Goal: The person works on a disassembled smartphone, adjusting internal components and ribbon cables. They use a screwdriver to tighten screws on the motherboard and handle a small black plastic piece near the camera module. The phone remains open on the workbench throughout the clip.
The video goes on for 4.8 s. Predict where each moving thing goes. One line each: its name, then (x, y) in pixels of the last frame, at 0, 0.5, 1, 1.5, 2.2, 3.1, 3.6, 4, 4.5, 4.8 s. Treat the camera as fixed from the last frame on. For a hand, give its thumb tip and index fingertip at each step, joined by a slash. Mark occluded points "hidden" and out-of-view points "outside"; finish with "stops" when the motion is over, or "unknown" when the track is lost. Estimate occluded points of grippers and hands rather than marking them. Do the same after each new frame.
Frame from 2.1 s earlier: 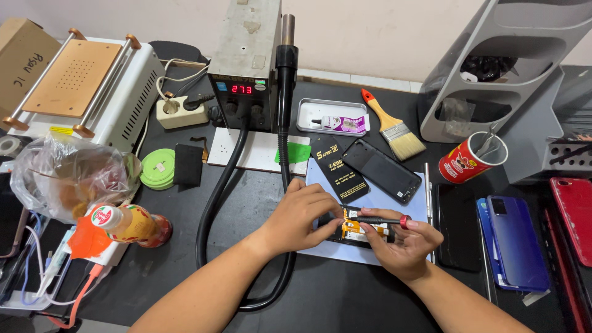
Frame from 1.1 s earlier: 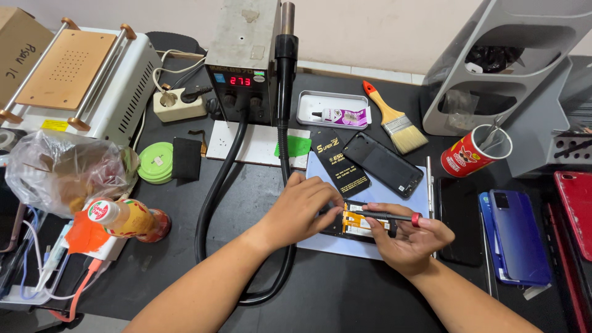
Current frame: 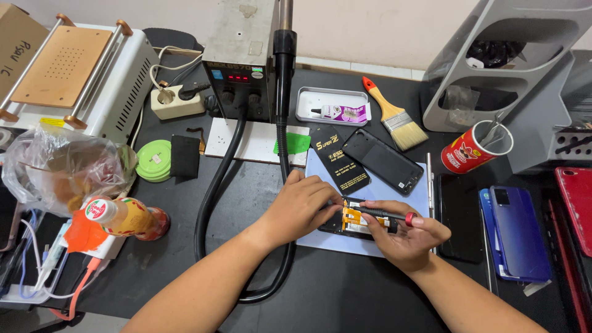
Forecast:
black precision screwdriver with red cap: (380, 213) (377, 214) (384, 206) (381, 200) (380, 200) (382, 198) (353, 179) (346, 182) stops
left hand: (338, 209)/(335, 203) (338, 209)/(334, 204) (337, 230)/(332, 186) (329, 238)/(321, 199) (329, 236)/(320, 198) (329, 206)/(318, 194) stops
right hand: (367, 215)/(407, 217) (364, 216)/(403, 222) (370, 210)/(409, 211) (369, 206)/(405, 201) (370, 205)/(403, 200) (372, 203)/(409, 197) (345, 187)/(369, 167) (339, 190)/(360, 171) (336, 192)/(353, 170) (339, 192)/(353, 172)

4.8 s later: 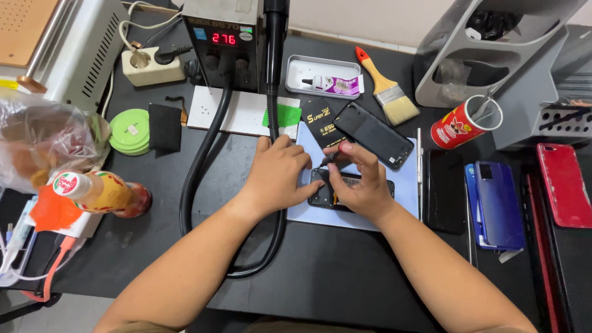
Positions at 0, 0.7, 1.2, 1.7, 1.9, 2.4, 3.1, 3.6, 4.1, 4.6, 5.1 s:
black precision screwdriver with red cap: (333, 156) (330, 160) (332, 158) (331, 158) (334, 156) (334, 154) (332, 159) (327, 158) (325, 160) (352, 148) (352, 150)
left hand: (318, 187)/(305, 171) (319, 188)/(304, 172) (319, 188)/(305, 173) (319, 187)/(307, 174) (319, 187)/(308, 173) (319, 187)/(307, 174) (319, 190)/(305, 177) (319, 190)/(305, 176) (319, 191)/(307, 176) (321, 176)/(312, 165) (322, 174)/(314, 169)
right hand: (329, 168)/(345, 147) (328, 168)/(340, 150) (330, 167)/(347, 150) (328, 168)/(345, 151) (328, 167)/(346, 147) (328, 165)/(347, 143) (326, 166)/(344, 149) (324, 167)/(337, 150) (321, 168)/(336, 150) (346, 155)/(380, 133) (343, 153)/(378, 133)

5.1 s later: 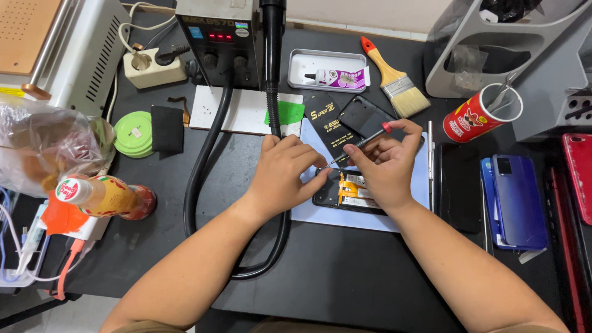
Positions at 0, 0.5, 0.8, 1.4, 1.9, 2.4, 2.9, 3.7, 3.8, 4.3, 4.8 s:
right hand: (349, 149)/(387, 126) (350, 150)/(388, 126) (351, 150)/(390, 127) (350, 155)/(388, 133) (349, 159)/(387, 136) (351, 158)/(391, 137) (350, 158)/(389, 138) (349, 161)/(389, 141) (349, 162)/(389, 141) (351, 161)/(392, 140) (356, 158)/(398, 140)

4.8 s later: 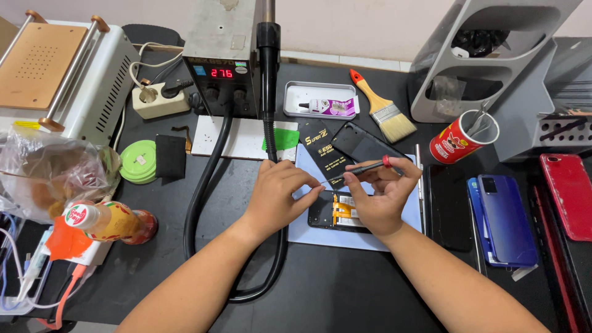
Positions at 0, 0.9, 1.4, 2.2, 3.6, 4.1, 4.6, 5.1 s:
black precision screwdriver with red cap: (359, 171) (378, 170) (355, 187) (356, 186) (347, 189) (348, 187) (343, 188) (340, 191)
left hand: (320, 189)/(315, 189) (326, 231)/(324, 183) (317, 223)/(323, 185) (322, 222)/(325, 201) stops
right hand: (348, 177)/(385, 160) (364, 176)/(404, 164) (344, 196)/(374, 181) (346, 192)/(368, 175) (342, 195)/(354, 180) (343, 195)/(355, 181) (342, 198)/(354, 182) (341, 204)/(352, 184)

